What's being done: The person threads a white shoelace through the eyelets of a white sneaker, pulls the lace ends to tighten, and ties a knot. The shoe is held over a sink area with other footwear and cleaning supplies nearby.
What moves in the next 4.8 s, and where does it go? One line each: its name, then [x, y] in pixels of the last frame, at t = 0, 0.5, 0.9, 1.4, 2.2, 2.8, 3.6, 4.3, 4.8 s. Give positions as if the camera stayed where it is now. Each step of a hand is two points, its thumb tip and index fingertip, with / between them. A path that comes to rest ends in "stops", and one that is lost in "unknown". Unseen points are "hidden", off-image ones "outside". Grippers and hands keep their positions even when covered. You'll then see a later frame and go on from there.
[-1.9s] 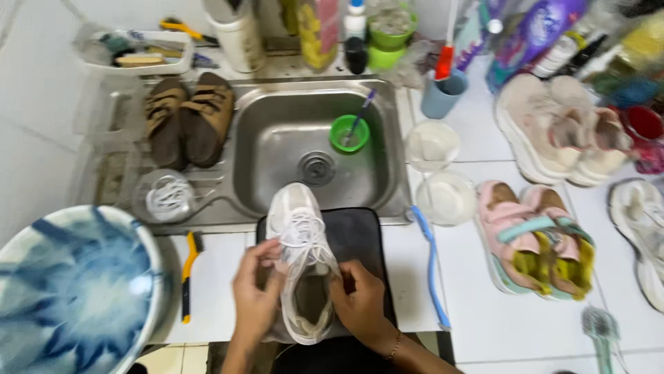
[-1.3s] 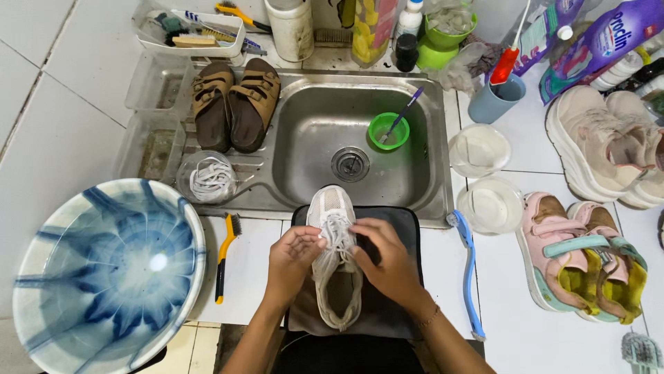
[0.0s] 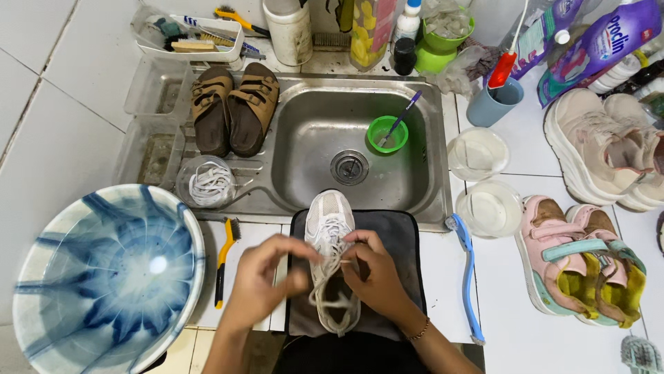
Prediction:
left hand: [310, 278]/[311, 257] [324, 260]/[330, 272] [333, 272]/[331, 274] [333, 289]/[328, 293] [321, 263]/[319, 260] [296, 255]/[300, 250] [331, 277]/[341, 275] [345, 271]/[351, 268] [336, 276]/[323, 283]
right hand: [343, 263]/[343, 265] [355, 249]/[357, 247] [372, 240]/[360, 247] [378, 288]/[385, 270] [366, 265]/[372, 268] [365, 263]/[376, 276] [368, 268]/[381, 234] [372, 265]/[370, 256] [345, 263]/[351, 265]

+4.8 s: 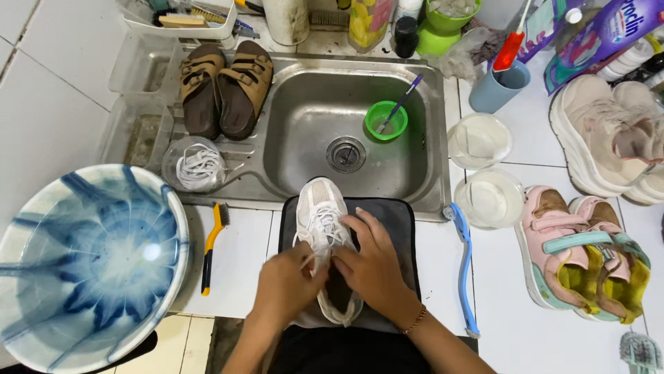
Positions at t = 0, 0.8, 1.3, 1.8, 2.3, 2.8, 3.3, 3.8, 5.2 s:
left hand: [324, 265]/[311, 272] [315, 268]/[309, 270] [321, 262]/[312, 268] [321, 259]/[312, 270] [321, 257]/[317, 271] [328, 264]/[316, 247] [330, 260]/[327, 251] [332, 259]/[331, 252] [317, 262]/[319, 250]
right hand: [334, 252]/[340, 254] [338, 255]/[336, 257] [324, 261]/[328, 238] [328, 258]/[333, 251] [329, 264]/[333, 260] [343, 263]/[336, 261] [342, 263]/[335, 264] [341, 260]/[345, 267] [327, 263]/[327, 254]

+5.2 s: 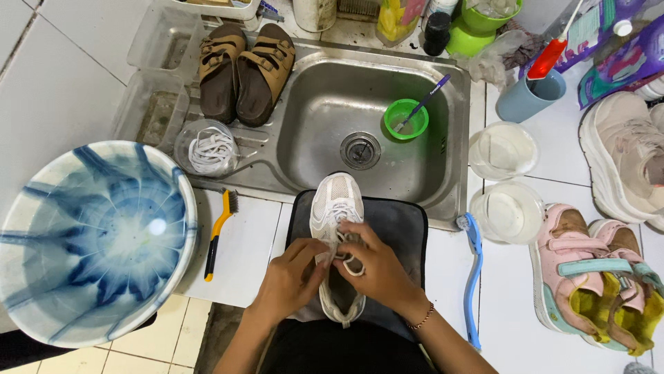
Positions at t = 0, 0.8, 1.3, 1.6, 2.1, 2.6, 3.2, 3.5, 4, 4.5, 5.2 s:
white shoelace of the sneaker: [339, 224] [338, 221] [335, 220] [334, 225] [345, 228] [337, 225] [335, 223] [340, 211] stops
left hand: [325, 262]/[328, 250] [321, 252]/[328, 251] [331, 262]/[331, 248] [317, 257]/[317, 244] [342, 249]/[343, 237] [308, 228]/[303, 228] [307, 227]/[301, 205] [338, 241]/[341, 237] [345, 241]/[351, 234] [344, 245]/[347, 249] [348, 240]/[350, 244]
right hand: [335, 263]/[336, 254] [340, 265]/[348, 270] [341, 263]/[344, 267] [344, 271]/[347, 276] [443, 364]/[427, 369] [364, 256]/[375, 263] [361, 255]/[372, 263] [355, 247]/[372, 262] [353, 250]/[369, 235] [363, 252]/[368, 224] [372, 237]/[367, 240]

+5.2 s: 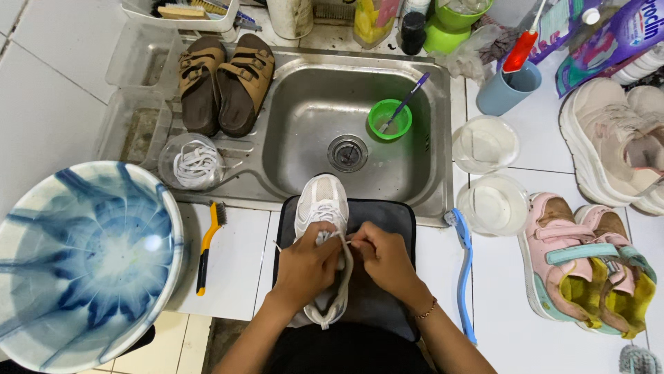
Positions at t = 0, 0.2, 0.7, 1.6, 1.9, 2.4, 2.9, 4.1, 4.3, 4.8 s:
white shoelace of the sneaker: [324, 216] [324, 216] [325, 224] [323, 226] [329, 228] [337, 233] [319, 228] [330, 219] [330, 220] [338, 224]
left hand: [335, 245]/[337, 249] [336, 249]/[338, 248] [311, 241]/[314, 239] [313, 258]/[306, 265] [308, 258]/[305, 260] [314, 253]/[307, 270] [302, 254]/[297, 275] [315, 243]/[311, 244] [333, 265]/[310, 237] [336, 248]/[339, 240]
right hand: [358, 240]/[353, 244] [336, 258]/[343, 241] [346, 252]/[350, 228] [343, 251]/[345, 259] [332, 264]/[333, 242] [395, 234]/[401, 243] [347, 266]/[338, 254] [331, 250]/[338, 266] [328, 258]/[340, 269] [348, 266]/[369, 263]

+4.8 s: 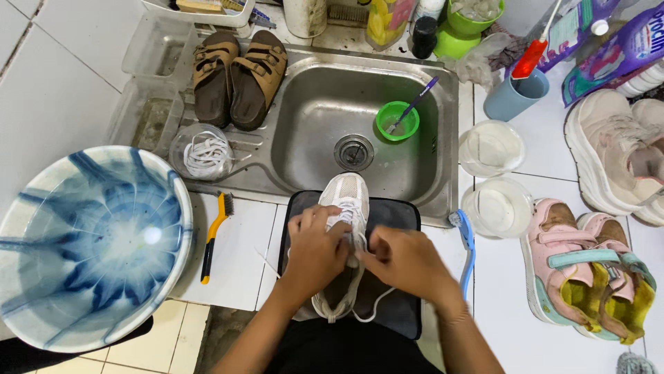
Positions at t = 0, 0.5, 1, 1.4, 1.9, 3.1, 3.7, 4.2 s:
left hand: [344, 240]/[347, 232] [346, 241]/[349, 220] [339, 231]/[335, 215] [274, 212]/[275, 214] [356, 235]/[353, 238] [350, 239]/[341, 238] [353, 237]/[350, 241] [334, 231]/[335, 230]
right hand: [357, 257]/[378, 255] [363, 246]/[374, 253] [365, 238]/[369, 247] [369, 242]/[371, 247] [363, 243]/[389, 216] [373, 233]/[372, 224] [365, 237]/[376, 222] [373, 246]/[375, 223]

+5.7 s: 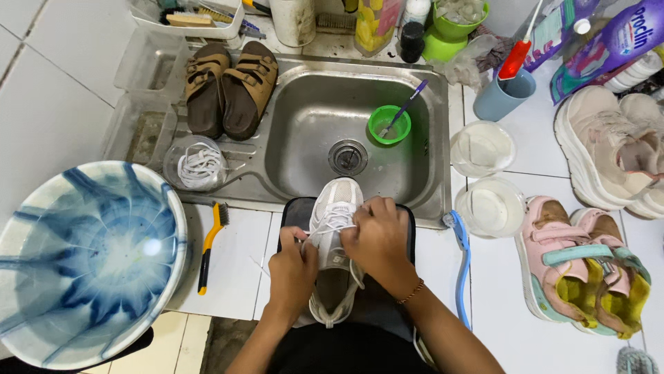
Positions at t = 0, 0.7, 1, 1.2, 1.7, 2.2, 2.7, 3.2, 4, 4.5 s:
white shoelace of the sneaker: [336, 219] [330, 222] [345, 220] [346, 218] [326, 229] [327, 229] [331, 229] [351, 234] [343, 227] [335, 224]
left hand: [308, 245]/[304, 241] [310, 247]/[305, 242] [307, 247]/[302, 245] [306, 246]/[300, 240] [302, 219]/[301, 212] [302, 221]/[303, 220] [314, 244]/[302, 219] [326, 242]/[330, 225] [333, 242]/[332, 215] [269, 190]/[276, 195]
right hand: [355, 232]/[360, 225] [331, 233]/[338, 218] [395, 188]/[399, 179] [414, 188]/[416, 195] [324, 229]/[332, 228] [326, 237]/[339, 241] [339, 247]/[354, 247] [429, 321]/[419, 318] [363, 255]/[350, 220] [365, 253]/[354, 216]

